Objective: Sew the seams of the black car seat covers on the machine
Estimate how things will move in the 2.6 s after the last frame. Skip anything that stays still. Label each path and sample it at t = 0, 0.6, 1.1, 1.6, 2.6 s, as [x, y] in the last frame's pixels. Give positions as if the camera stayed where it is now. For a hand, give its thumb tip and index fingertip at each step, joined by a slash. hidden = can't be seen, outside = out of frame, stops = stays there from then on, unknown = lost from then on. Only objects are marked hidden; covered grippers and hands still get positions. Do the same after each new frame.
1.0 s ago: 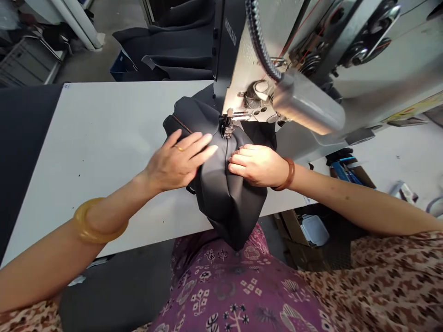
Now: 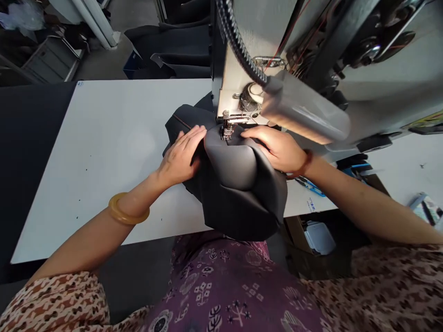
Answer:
black car seat cover with orange stitching: [227, 171] [225, 163] [221, 163] [221, 170] [222, 167]
left hand: [201, 159]/[208, 136] [190, 151]/[195, 133] [200, 197]/[225, 193] [213, 179]/[226, 163] [204, 168]/[224, 156]
right hand: [259, 147]/[244, 141] [255, 183]/[264, 186] [281, 181]/[288, 187] [244, 159]/[235, 162] unknown

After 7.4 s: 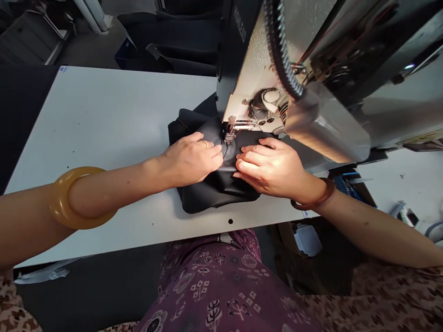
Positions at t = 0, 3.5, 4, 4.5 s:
black car seat cover with orange stitching: [218, 161] [238, 170] [237, 172] [221, 160]
left hand: [212, 158]/[216, 162] [242, 160]/[215, 157] [235, 161]/[212, 159] [208, 163]/[206, 162]

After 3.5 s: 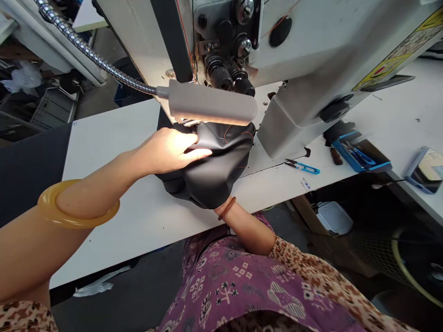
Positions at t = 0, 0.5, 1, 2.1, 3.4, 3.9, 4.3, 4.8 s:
black car seat cover with orange stitching: [209, 161] [211, 164] [199, 157] [191, 156] [188, 157] [172, 147] [173, 140] [172, 142]
left hand: [207, 152]/[188, 156] [204, 155]/[186, 159] [186, 163]/[187, 163] [196, 166]/[201, 151] unknown

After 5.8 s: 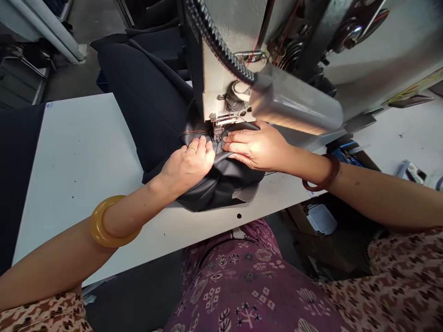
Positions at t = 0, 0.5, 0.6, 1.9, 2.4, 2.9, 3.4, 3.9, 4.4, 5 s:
black car seat cover with orange stitching: [188, 136] [188, 137] [189, 137] [193, 136] [186, 154] [179, 147] [178, 144] [179, 142] [179, 144] [179, 147]
left hand: [205, 155]/[211, 145] [207, 153]/[211, 143] [207, 154]/[211, 143] [201, 162]/[204, 144] [193, 195]/[184, 202] [212, 158]/[215, 148] [215, 162]/[213, 146] [214, 156]/[210, 149] [217, 156]/[209, 145] [218, 159]/[211, 144]

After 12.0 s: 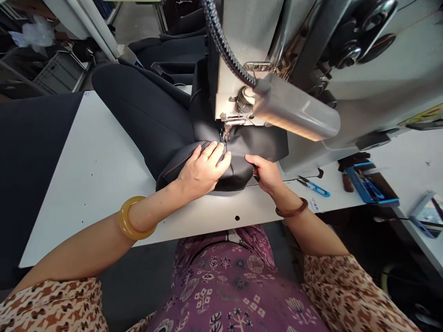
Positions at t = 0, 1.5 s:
left hand: [215, 172]/[229, 156] [212, 157]/[228, 149]

